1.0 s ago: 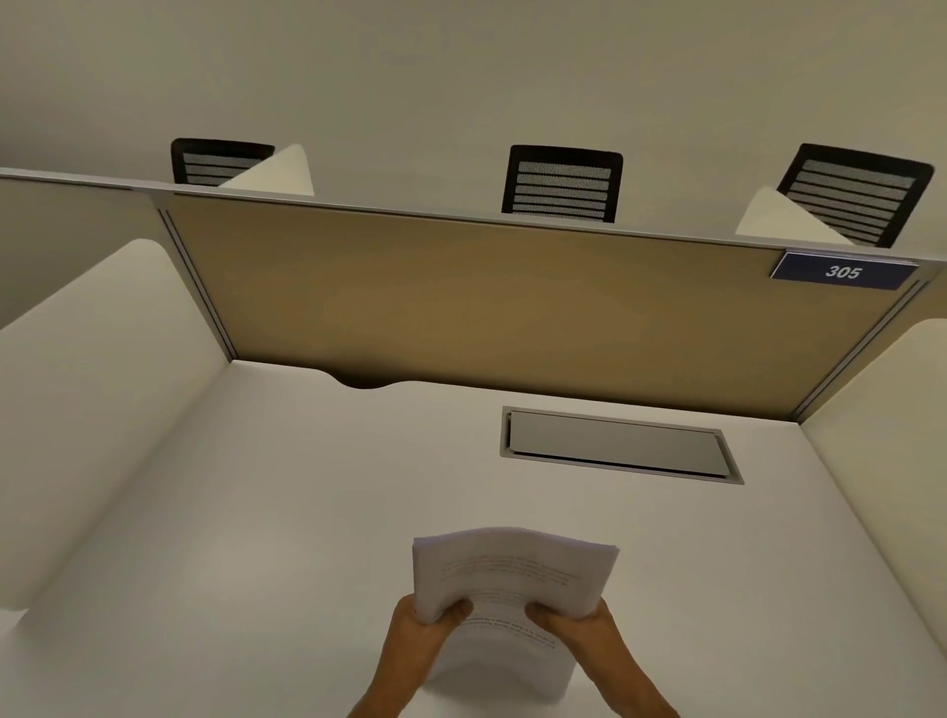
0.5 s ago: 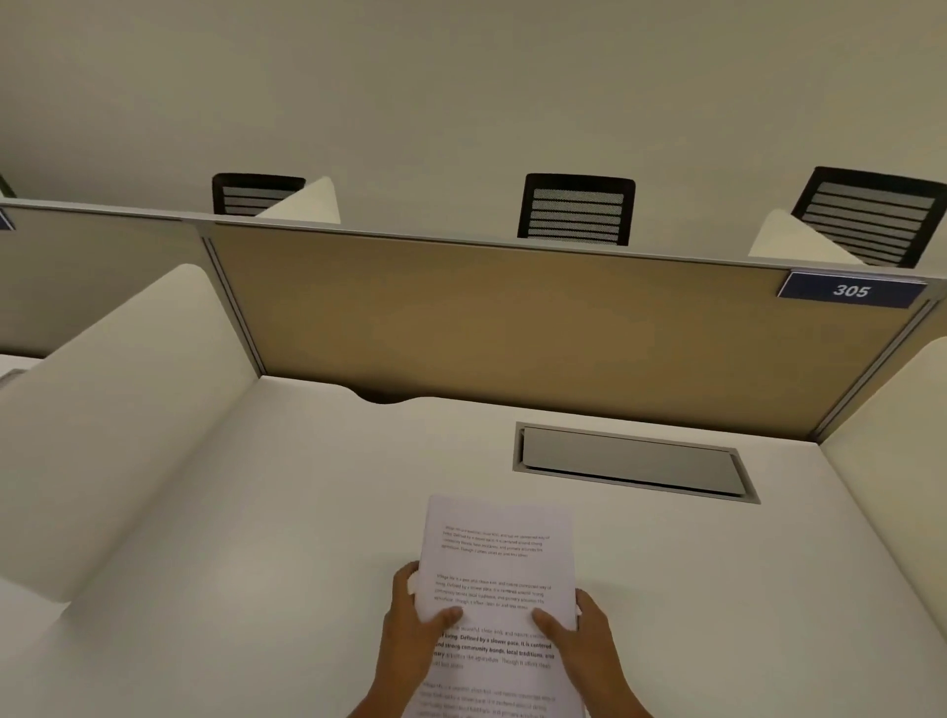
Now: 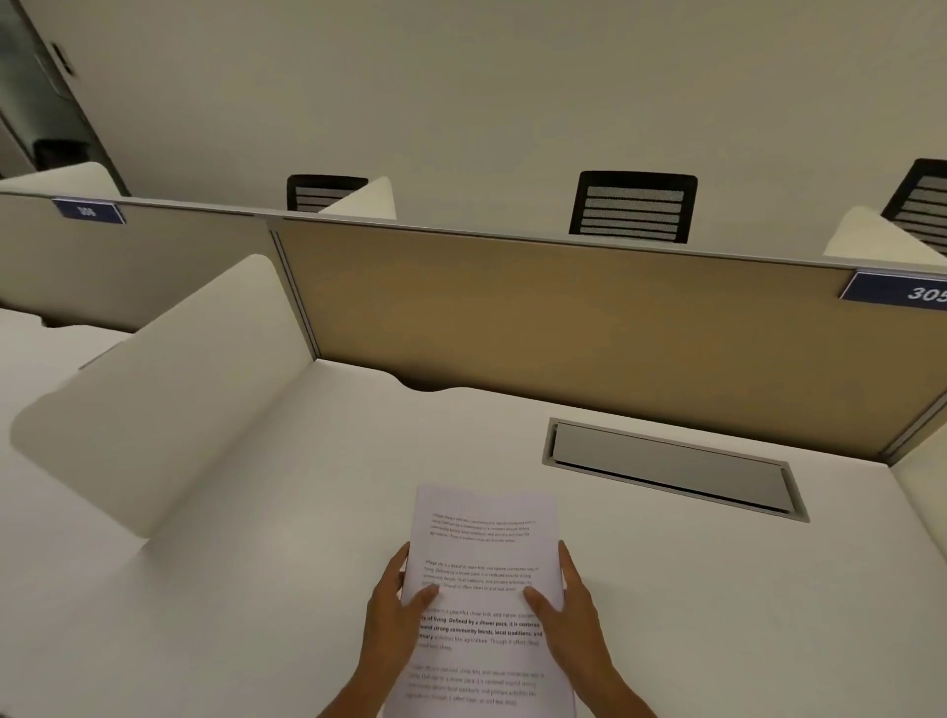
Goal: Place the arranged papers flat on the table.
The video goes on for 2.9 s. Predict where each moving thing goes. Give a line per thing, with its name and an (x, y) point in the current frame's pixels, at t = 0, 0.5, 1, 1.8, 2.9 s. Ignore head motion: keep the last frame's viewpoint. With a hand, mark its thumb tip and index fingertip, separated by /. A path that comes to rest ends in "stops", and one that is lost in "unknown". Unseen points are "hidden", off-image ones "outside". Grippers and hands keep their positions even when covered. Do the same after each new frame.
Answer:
stack of printed white papers: (482, 607) (394, 541) (331, 456) (317, 427) (319, 429)
left hand: (436, 587)/(416, 545) (350, 515)/(341, 494) (291, 430)/(301, 416) (288, 414)/(294, 399) (286, 417)/(287, 412)
right hand: (526, 589)/(558, 542) (444, 522)/(466, 489) (382, 446)/(404, 426) (350, 423)/(343, 424) (362, 427)/(357, 428)

